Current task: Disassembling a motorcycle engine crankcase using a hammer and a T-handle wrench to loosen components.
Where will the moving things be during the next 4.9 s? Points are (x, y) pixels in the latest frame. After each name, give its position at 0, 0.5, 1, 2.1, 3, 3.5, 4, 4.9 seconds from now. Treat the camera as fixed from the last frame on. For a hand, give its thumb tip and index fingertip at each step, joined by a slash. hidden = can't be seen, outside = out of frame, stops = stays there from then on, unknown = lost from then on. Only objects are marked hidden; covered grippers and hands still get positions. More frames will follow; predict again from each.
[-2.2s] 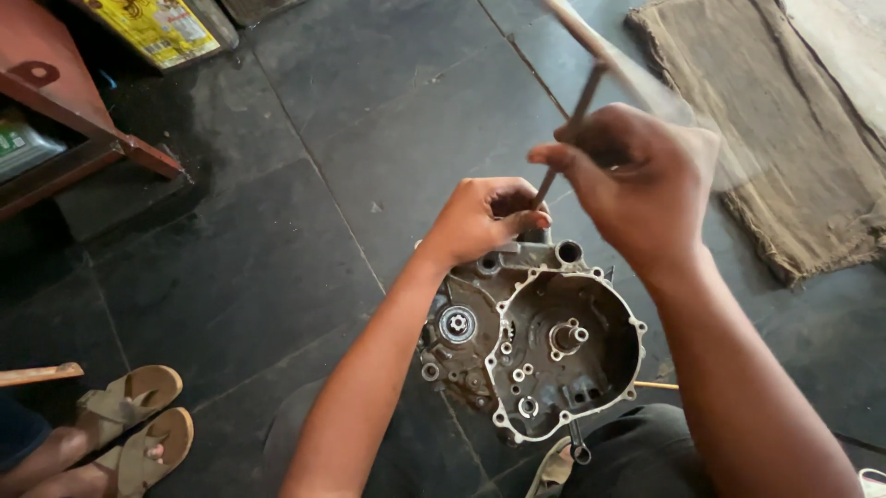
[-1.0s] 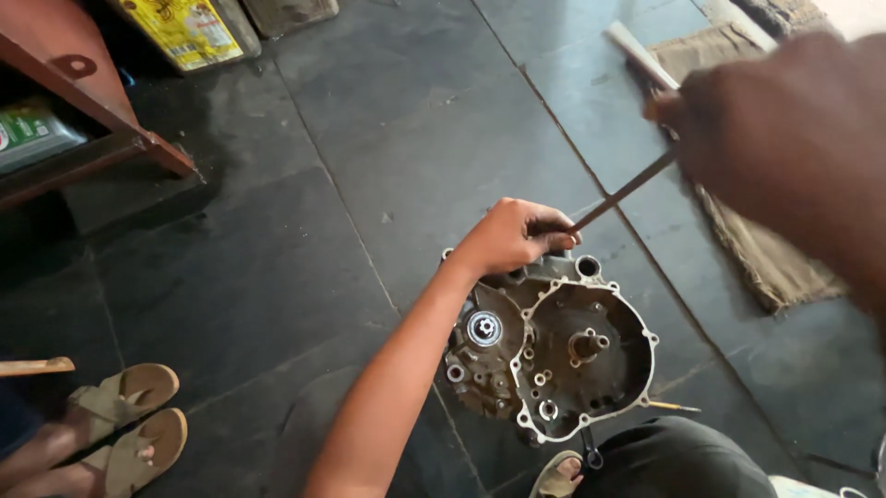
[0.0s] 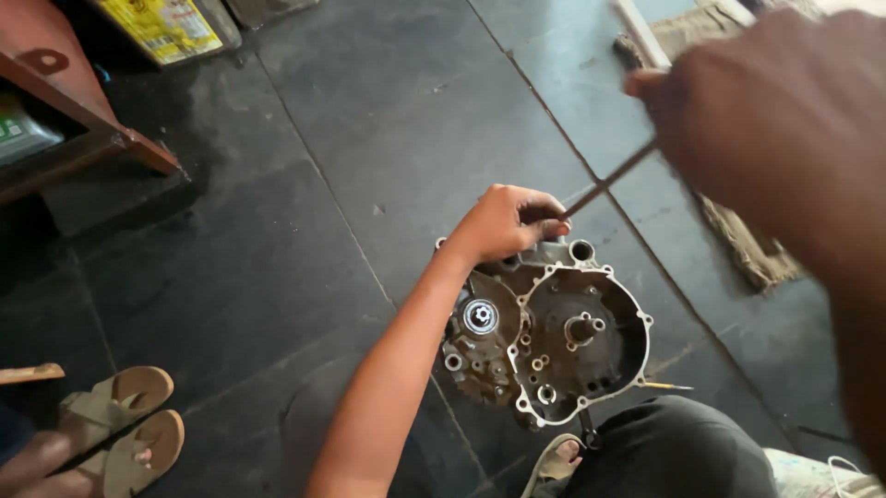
metal T-handle wrench: (648, 149) (604, 123) (637, 128) (620, 147) (609, 127) (612, 138) (613, 144) (623, 165)
right hand: (632, 92)/(663, 102) (596, 69)/(584, 64) (603, 85)/(594, 93) (592, 123)/(637, 138) (628, 67)/(632, 47) (627, 74)/(616, 60) (577, 115)/(618, 106) (619, 157)/(596, 155)

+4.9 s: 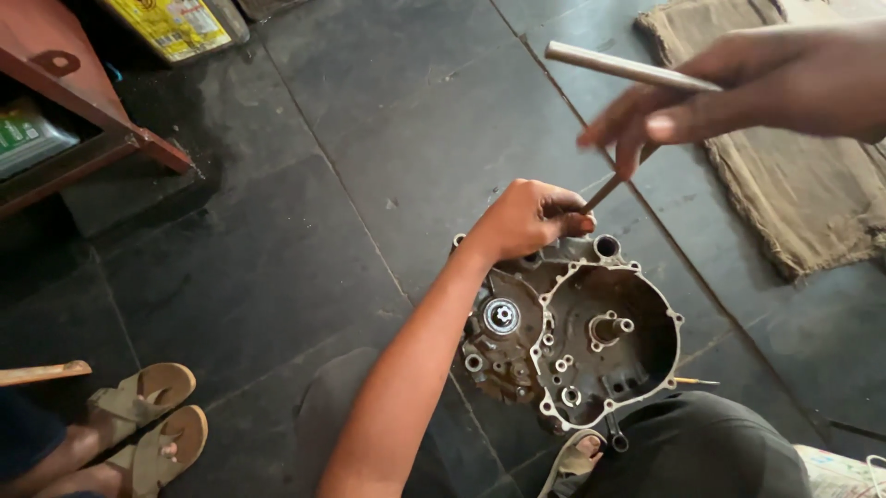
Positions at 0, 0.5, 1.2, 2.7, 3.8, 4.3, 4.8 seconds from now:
metal T-handle wrench: (648, 147) (665, 133) (645, 124) (658, 150) (651, 142) (667, 134) (657, 131)
right hand: (648, 138)/(622, 136) (693, 119)/(669, 64) (697, 56)/(686, 42) (669, 130)/(667, 98) (650, 90)/(710, 45) (719, 96)/(701, 71) (707, 93)/(699, 70)

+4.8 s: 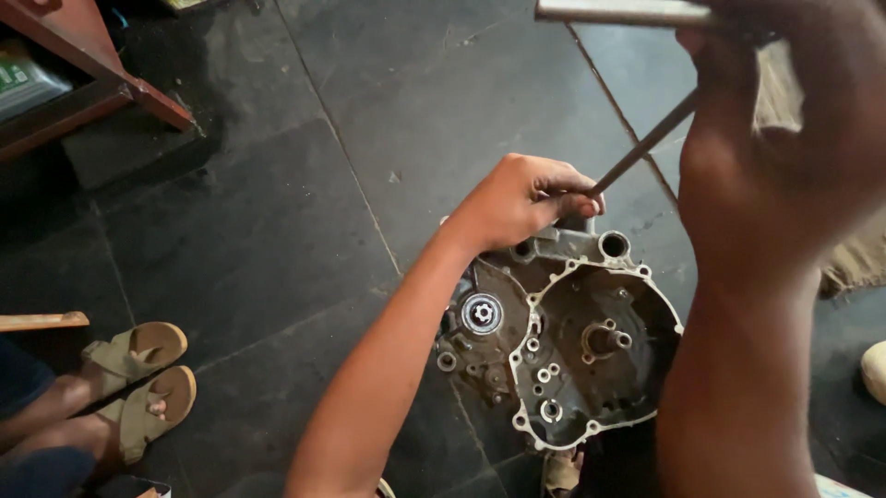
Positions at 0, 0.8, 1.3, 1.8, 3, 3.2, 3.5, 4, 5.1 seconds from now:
metal T-handle wrench: (681, 112) (619, 117) (612, 108) (561, 112) (539, 121) (536, 130) (559, 106) (547, 94) (534, 120)
left hand: (583, 207)/(600, 199) (578, 172)/(592, 157) (498, 209)/(508, 207) (493, 209)/(503, 202) (491, 212)/(511, 204) (490, 211)/(511, 204) (488, 210)/(507, 203) (513, 175)/(528, 160) (533, 186)/(525, 150)
right hand: (742, 66)/(735, 35) (634, 41)/(625, 48) (647, 26)/(645, 32) (568, 44)/(579, 48) (546, 80)/(547, 79) (551, 99)/(539, 91) (533, 121)/(527, 96) (513, 81)/(510, 28) (475, 99)/(515, 70)

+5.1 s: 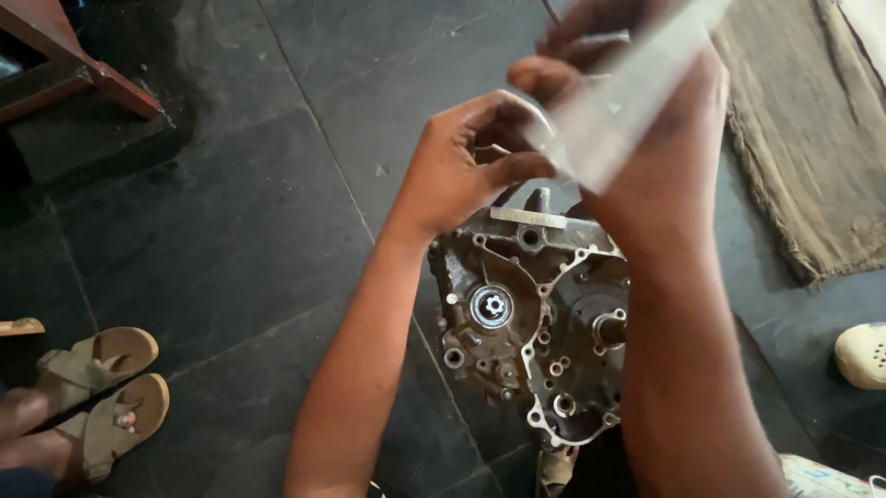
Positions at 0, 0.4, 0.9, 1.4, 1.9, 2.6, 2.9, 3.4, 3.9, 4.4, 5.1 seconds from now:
metal T-handle wrench: (565, 97) (558, 96) (539, 71) (561, 77) (551, 85) (570, 89) (564, 90) (567, 88) (559, 85) (560, 94) (557, 82)
left hand: (554, 170)/(543, 133) (543, 137)/(561, 135) (541, 146)/(540, 94) (545, 146)/(539, 127) (554, 148)/(539, 112) (550, 147)/(542, 131) (543, 136)/(555, 119) (546, 137)/(559, 128) (558, 137)/(560, 115) (556, 139)/(551, 112) (552, 138)/(550, 114)
right hand: (514, 69)/(561, 36) (564, 45)/(557, 16) (531, 55)/outside (556, 62)/(563, 8) (546, 56)/(577, 41) (536, 56)/(574, 56) (574, 57)/(563, 47) (590, 41)/(577, 43) (564, 39)/(573, 36) (562, 50)/(571, 40) (558, 56)/(552, 10)

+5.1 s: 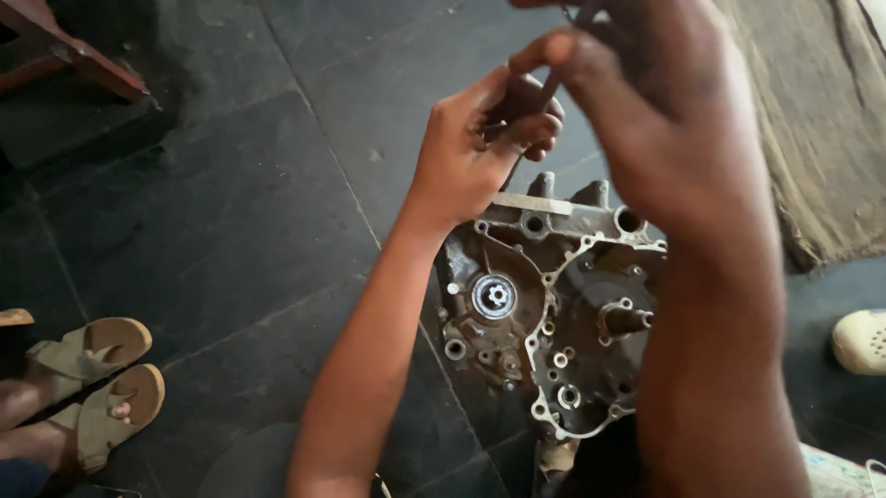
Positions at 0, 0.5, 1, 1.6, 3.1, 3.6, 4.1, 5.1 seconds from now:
metal T-handle wrench: (561, 66) (595, 77) (583, 65) (552, 62) (558, 16) (573, 30) (572, 21) (517, 121)
left hand: (554, 125)/(551, 100) (570, 136)/(550, 115) (544, 120)/(525, 52) (622, 29)/outside outside outside/(562, 58) (566, 86)/(574, 77) (481, 202)/(487, 185)
right hand: (564, 38)/outside (579, 21)/(596, 3) (611, 31)/(596, 38) (546, 43)/(550, 60) (759, 15)/outside (710, 9)/(719, 14) (644, 4)/outside (526, 92)/(522, 78)

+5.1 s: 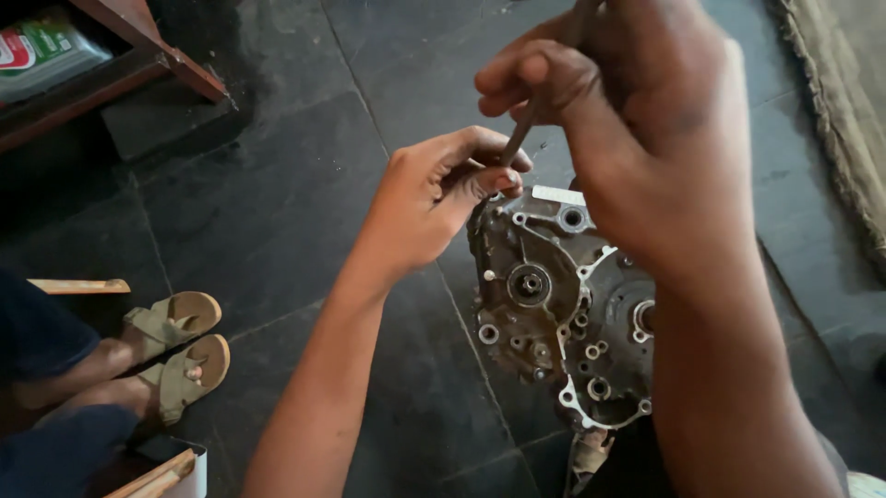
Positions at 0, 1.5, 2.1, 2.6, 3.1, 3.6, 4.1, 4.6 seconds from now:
metal T-handle wrench: (547, 86) (486, 78) (514, 78) (518, 72) (486, 76) (504, 70) (519, 62) (500, 78)
left hand: (513, 173)/(519, 157) (493, 165)/(500, 120) (506, 184)/(523, 164) (503, 166)/(518, 129) (485, 151)/(506, 124) (486, 148)/(498, 131) (497, 149)/(495, 144) (507, 145)/(489, 138)
right hand: (550, 46)/(547, 33) (460, 126)/(431, 68) (481, 125)/(459, 80) (499, 105)/(486, 100) (477, 105)/(450, 41) (484, 107)/(459, 8) (472, 97)/(493, 67) (472, 102)/(495, 75)

